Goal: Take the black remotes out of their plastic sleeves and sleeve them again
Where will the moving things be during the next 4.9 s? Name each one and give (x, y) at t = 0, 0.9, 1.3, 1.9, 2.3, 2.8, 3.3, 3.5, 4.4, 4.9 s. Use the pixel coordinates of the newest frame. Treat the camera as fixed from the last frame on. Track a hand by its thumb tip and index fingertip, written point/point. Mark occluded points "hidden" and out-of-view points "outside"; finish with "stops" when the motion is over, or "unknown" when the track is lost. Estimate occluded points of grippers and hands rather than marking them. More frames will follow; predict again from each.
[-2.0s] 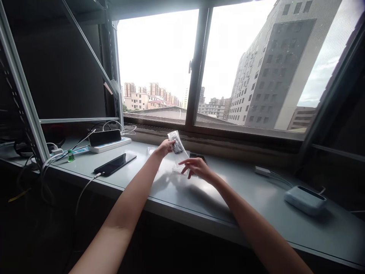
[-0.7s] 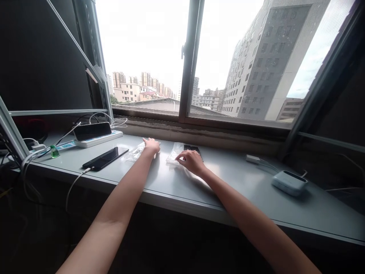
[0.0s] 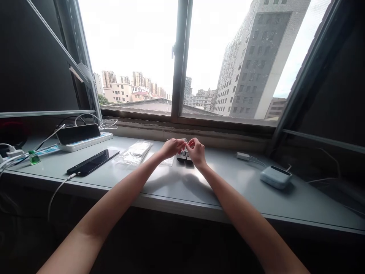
clear plastic sleeve: (184, 147) (181, 139) (172, 138) (152, 138) (148, 140) (143, 140) (141, 139) (144, 134) (154, 132) (176, 129)
black remote control: (189, 160) (189, 160) (189, 157) (189, 154) (188, 152) (178, 137) (171, 148) (170, 148) (166, 146) (177, 134)
left hand: (186, 144)/(182, 152) (181, 132)/(186, 144) (165, 127)/(173, 130) (142, 130)/(153, 130) (138, 133)/(148, 130) (133, 135)/(143, 130) (132, 134)/(139, 128) (132, 130)/(143, 124) (150, 128)/(162, 128) (176, 129)/(186, 130)
right hand: (186, 144)/(188, 145) (191, 145)/(186, 136) (183, 148)/(177, 138) (181, 153)/(184, 146) (192, 158)/(192, 152) (185, 146)/(184, 140) (180, 158)/(176, 147) (175, 159)/(172, 146) (169, 164)/(170, 139) (171, 152)/(192, 127)

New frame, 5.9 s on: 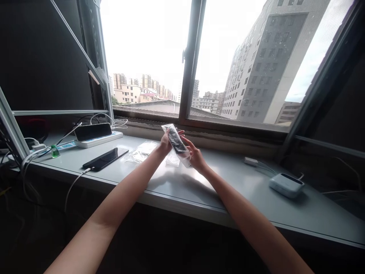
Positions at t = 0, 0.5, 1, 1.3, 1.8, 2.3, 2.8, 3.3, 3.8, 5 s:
clear plastic sleeve: (177, 143) (183, 144) (166, 147) (162, 149) (159, 149) (154, 150) stops
black remote control: (177, 142) (183, 145) (166, 148) (162, 150) (160, 150) stops
clear plastic sleeve: (172, 159) (172, 159) (172, 159) (172, 159) (171, 159) (185, 147) (191, 145) (188, 142) (193, 144) (190, 136)
left hand: (168, 128)/(178, 127) (183, 135)/(186, 141) (168, 139)/(167, 138) (166, 145)/(164, 147) (169, 144)/(169, 143) (181, 137)/(177, 146) (191, 146)/(189, 151) (191, 147)/(190, 151) (192, 150)/(190, 153) (182, 133)/(190, 139)
right hand: (179, 154)/(182, 138) (184, 151)/(184, 143) (174, 166)/(169, 153) (173, 167)/(172, 162) (176, 165)/(174, 166) (191, 146)/(189, 148) (190, 147)/(191, 150) (195, 145)/(197, 146) (198, 147)/(198, 149) (191, 151)/(182, 143)

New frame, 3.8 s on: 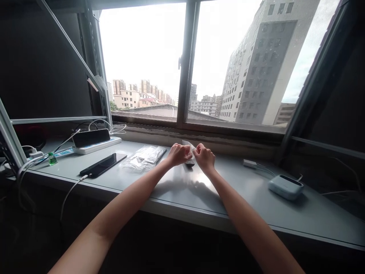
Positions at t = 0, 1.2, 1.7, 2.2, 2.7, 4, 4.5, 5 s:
clear plastic sleeve: (189, 148) (187, 139) (177, 146) (182, 141) (180, 144) hidden (145, 145) (145, 141)
black remote control: (190, 163) (190, 163) (190, 163) (190, 163) (190, 163) (186, 157) (177, 148) (168, 152)
left hand: (190, 154)/(188, 156) (180, 137)/(188, 143) (169, 135)/(179, 138) (180, 135)/(186, 137) (180, 137)/(182, 139) unknown
right hand: (196, 151)/(196, 152) (189, 155)/(180, 147) (188, 157)/(178, 147) (192, 151)/(187, 142) (193, 152)/(187, 143) (192, 162)/(190, 160) (191, 153)/(186, 147) (185, 157)/(181, 150)

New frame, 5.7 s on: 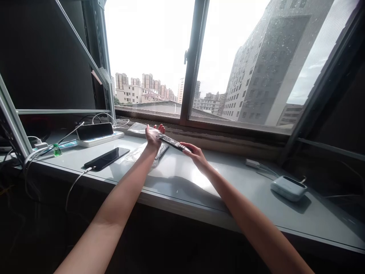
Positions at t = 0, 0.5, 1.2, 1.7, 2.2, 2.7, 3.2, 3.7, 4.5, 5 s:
clear plastic sleeve: (145, 131) (151, 133) (164, 126) (170, 126) (165, 131) (160, 136) (168, 135) (171, 140) (173, 145) (179, 145)
black remote control: (173, 142) (177, 141) (185, 140) (183, 137) (176, 137) (171, 145) (174, 141) (174, 143) (175, 147) (179, 146)
left hand: (148, 125)/(154, 125) (160, 122)/(164, 124) (182, 131)/(186, 134) (186, 139)/(189, 137) unknown
right hand: (182, 150)/(180, 144) (184, 148)/(182, 141) (188, 145)/(189, 136) (188, 146)/(191, 133) (187, 144)/(184, 140) (177, 157)/(174, 145) (178, 155)/(182, 138) (179, 154)/(178, 143) (178, 158)/(177, 143) (181, 155)/(179, 145)

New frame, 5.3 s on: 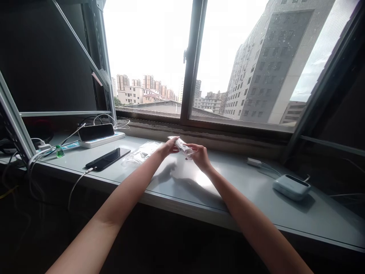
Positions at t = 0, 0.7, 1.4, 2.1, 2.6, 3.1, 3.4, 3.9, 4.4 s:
clear plastic sleeve: (182, 146) (175, 158) (174, 155) (172, 155) (171, 157) (171, 157) (169, 158) (170, 157) (166, 159)
black remote control: (182, 147) (174, 158) (172, 155) (172, 155) (172, 156) (172, 156) (171, 156) (171, 156) (168, 158)
left hand: (179, 138)/(182, 141) (173, 140)/(175, 142) (172, 149)/(173, 145) (172, 147)/(168, 145) (166, 150)/(171, 147) (168, 152)/(170, 148) (170, 149)/(167, 148) (168, 161)/(165, 165) (151, 169)/(151, 169)
right hand: (185, 152)/(183, 145) (181, 160)/(172, 153) (182, 161)/(176, 167) (181, 163)/(175, 157) (180, 168)/(171, 165) (173, 167)/(171, 161) (172, 162)/(171, 160) (180, 163)/(175, 155) (179, 164)/(170, 158)

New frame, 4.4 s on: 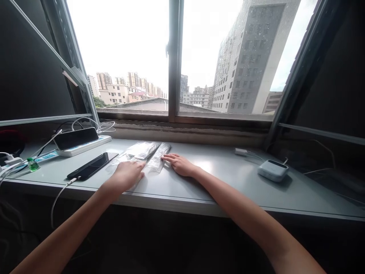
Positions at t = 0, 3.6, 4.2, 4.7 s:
small green bottle: (33, 165) (34, 154) (190, 144) (188, 151)
left hand: (141, 172)/(141, 171) (48, 152)/(40, 157) (192, 148)/(191, 150) (188, 152)/(188, 155)
right hand: (170, 163)/(161, 158) (180, 158)/(175, 155) (191, 140)/(194, 147) (188, 146)/(191, 153)

